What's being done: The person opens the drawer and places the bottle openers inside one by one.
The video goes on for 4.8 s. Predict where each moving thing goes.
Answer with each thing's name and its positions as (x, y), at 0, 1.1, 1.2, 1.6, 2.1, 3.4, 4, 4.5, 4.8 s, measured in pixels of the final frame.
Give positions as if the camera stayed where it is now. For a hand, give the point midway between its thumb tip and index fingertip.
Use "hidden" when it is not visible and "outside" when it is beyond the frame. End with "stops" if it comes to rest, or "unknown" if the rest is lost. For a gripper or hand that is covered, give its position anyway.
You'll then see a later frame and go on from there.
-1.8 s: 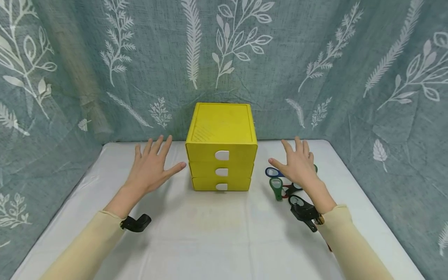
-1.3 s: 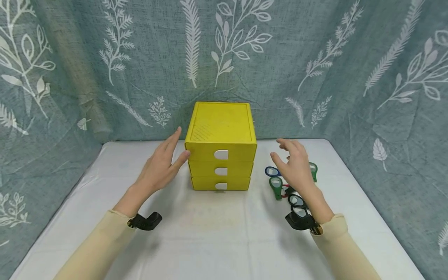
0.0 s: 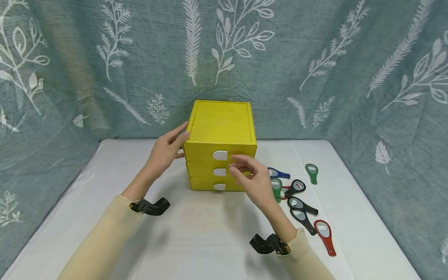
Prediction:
yellow top drawer with white handle: (220, 152) (220, 152) (220, 152) (219, 153) (218, 156) (217, 164) (217, 170) stops
right hand: (223, 163) (218, 155) (217, 155) (216, 157) (216, 159) (216, 171) (215, 179) stops

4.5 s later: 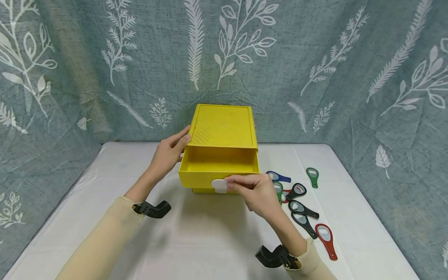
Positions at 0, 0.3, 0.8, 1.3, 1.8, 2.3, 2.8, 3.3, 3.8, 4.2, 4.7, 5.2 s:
right hand: (218, 182) (219, 183) (218, 183) (256, 189) (290, 179) (299, 178) (303, 179) (303, 177) (301, 176) (304, 178) (303, 180) (302, 182)

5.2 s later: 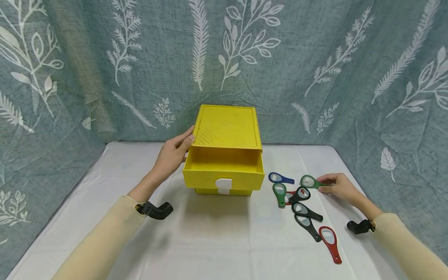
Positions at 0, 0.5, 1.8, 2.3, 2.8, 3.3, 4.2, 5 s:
green bottle opener: (311, 183) (310, 179) (281, 145) (248, 148) (232, 156) (233, 168) hidden hidden
right hand: (305, 184) (305, 181) (277, 151) (248, 151) (234, 157) (234, 157) (269, 174) (271, 188)

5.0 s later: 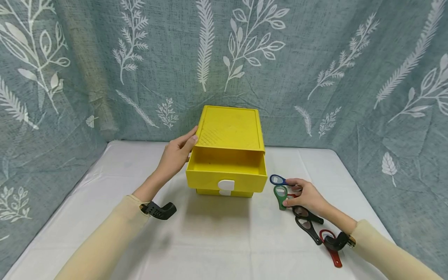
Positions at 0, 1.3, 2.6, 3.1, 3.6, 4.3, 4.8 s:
green bottle opener: (281, 196) (279, 202) (279, 202) (278, 195) (290, 164) (272, 152) (250, 152)
right hand: (273, 190) (270, 197) (270, 201) (270, 195) (281, 166) (264, 155) (246, 153)

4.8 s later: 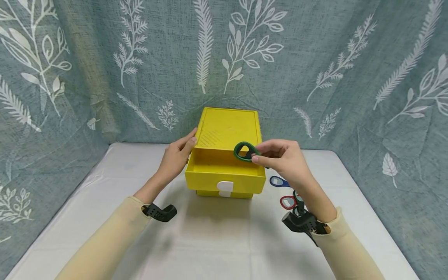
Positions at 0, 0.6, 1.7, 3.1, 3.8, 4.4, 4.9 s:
green bottle opener: (249, 153) (234, 153) (222, 166) (219, 174) stops
right hand: (244, 154) (231, 153) (219, 157) (294, 183) (291, 194) (290, 194) (295, 192)

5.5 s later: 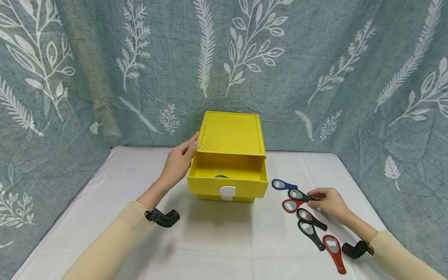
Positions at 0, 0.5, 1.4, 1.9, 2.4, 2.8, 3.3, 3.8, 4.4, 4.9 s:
black bottle opener: (300, 196) (301, 195) (301, 196) (300, 192) (300, 175) (294, 162) (280, 150) (247, 153) (229, 158) (225, 160)
right hand: (296, 197) (297, 197) (297, 197) (296, 193) (296, 178) (291, 165) (277, 154) (248, 157) (230, 161) (227, 163)

